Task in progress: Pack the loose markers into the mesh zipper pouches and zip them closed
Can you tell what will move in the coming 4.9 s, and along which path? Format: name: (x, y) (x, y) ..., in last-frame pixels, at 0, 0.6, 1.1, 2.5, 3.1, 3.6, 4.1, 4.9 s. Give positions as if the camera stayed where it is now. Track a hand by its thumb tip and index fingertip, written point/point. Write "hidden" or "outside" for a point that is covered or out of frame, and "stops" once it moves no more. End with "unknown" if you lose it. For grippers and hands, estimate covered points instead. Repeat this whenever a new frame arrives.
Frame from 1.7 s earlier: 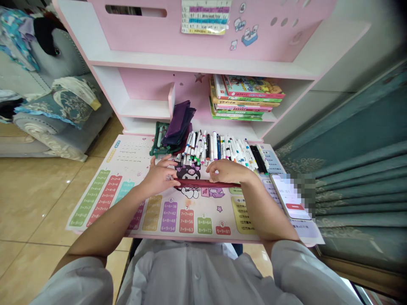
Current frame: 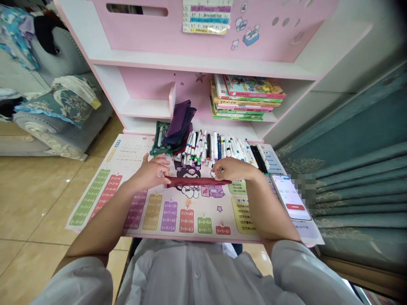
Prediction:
dark red mesh zipper pouch: (198, 181) (195, 181) (193, 181) (191, 181) (195, 153) (196, 185) (190, 194) (191, 198)
left hand: (170, 183)/(165, 181) (167, 182)/(161, 181) (164, 183)/(159, 181) (163, 188)/(157, 185) (180, 180)/(171, 188) (197, 204)/(187, 200) (183, 181)/(178, 189) (186, 181)/(180, 190)
right hand: (215, 180)/(224, 181) (218, 179)/(224, 180) (223, 177)/(229, 177) (221, 171)/(227, 174) (209, 156)/(213, 169) (197, 174)/(207, 184) (194, 187)/(202, 193) (201, 144)/(209, 141)

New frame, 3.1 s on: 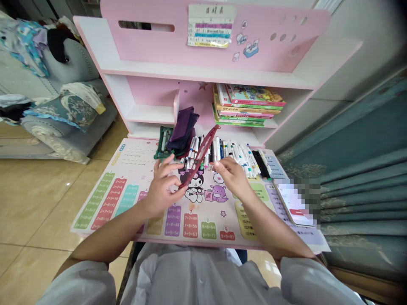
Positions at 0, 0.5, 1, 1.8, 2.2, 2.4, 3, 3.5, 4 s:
dark red mesh zipper pouch: (200, 158) (200, 189) (194, 197) stops
left hand: (185, 184)/(176, 191) (202, 208)/(192, 203) (187, 185)/(182, 192) stops
right hand: (214, 160)/(217, 173) (201, 178)/(211, 188) (198, 191)/(206, 196) (204, 148)/(212, 146) (203, 150)/(210, 145) (206, 150)/(211, 150) (198, 203)/(199, 198) (191, 195)/(190, 187) (222, 154)/(223, 156)

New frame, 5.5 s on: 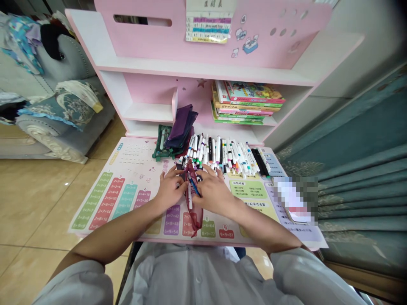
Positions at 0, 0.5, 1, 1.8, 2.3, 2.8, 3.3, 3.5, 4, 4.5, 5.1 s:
white marker: hidden hidden hidden hidden hidden (205, 186) (191, 187) (190, 185) (191, 189) stops
black marker: (211, 149) (211, 149) (211, 149) (211, 149) (211, 149) (211, 149) (211, 149) (211, 149) (211, 149) (212, 148) (208, 162)
right hand: (196, 195)/(197, 195) (191, 194)/(192, 189) (218, 154)/(221, 156) (216, 156)/(224, 153) (217, 158)/(220, 158) (215, 201)/(219, 204) (191, 202)/(191, 191) (192, 201)/(192, 190) (208, 157)/(213, 161) (211, 160)/(216, 158) (213, 176)/(219, 183)

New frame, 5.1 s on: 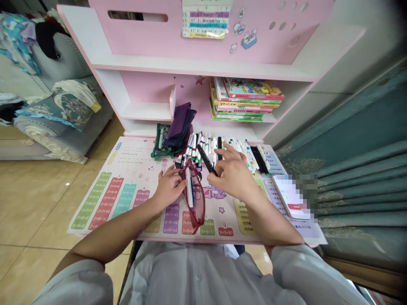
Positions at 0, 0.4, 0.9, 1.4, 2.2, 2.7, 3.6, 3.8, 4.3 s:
black marker: (206, 160) (198, 186) (191, 183) (194, 186) stops
white marker: hidden hidden hidden hidden (201, 168) (191, 181) (189, 185) stops
right hand: (211, 175)/(218, 181) (203, 195)/(203, 195) (192, 196)/(195, 189) (214, 154)/(218, 155) (206, 180)/(208, 184) (192, 191)/(195, 184) (196, 174)/(202, 177) (218, 155)/(219, 157) (218, 155)/(224, 153)

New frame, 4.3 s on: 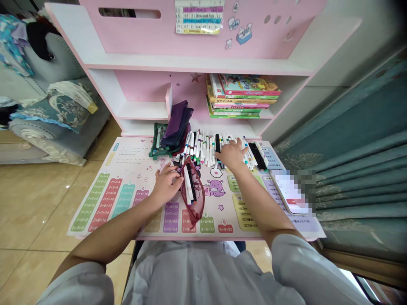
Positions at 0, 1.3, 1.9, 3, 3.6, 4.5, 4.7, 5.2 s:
black marker: (218, 144) (220, 146) (197, 182) (191, 184) stops
right hand: (217, 153)/(223, 151) (215, 156)/(222, 154) (199, 193)/(199, 187) (224, 152)/(231, 149) (225, 154)/(227, 154) (200, 191)/(199, 187) (200, 191)/(199, 187) (195, 182)/(197, 183)

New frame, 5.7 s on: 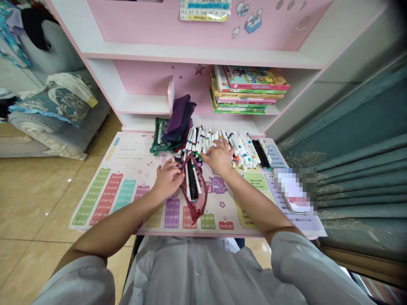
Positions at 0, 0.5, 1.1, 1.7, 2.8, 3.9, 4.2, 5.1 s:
white marker with dark band: hidden hidden (207, 161) (201, 177) (197, 177) (197, 177) (197, 177) hidden
white marker with green cap: hidden hidden hidden hidden hidden hidden (210, 164) (196, 173)
right hand: (202, 153)/(206, 157) (205, 151)/(207, 156) (210, 168)/(212, 175) (204, 187)/(204, 189) (214, 147)/(215, 149) (209, 154)/(213, 154) (213, 175)/(217, 179) (191, 189)/(194, 187)

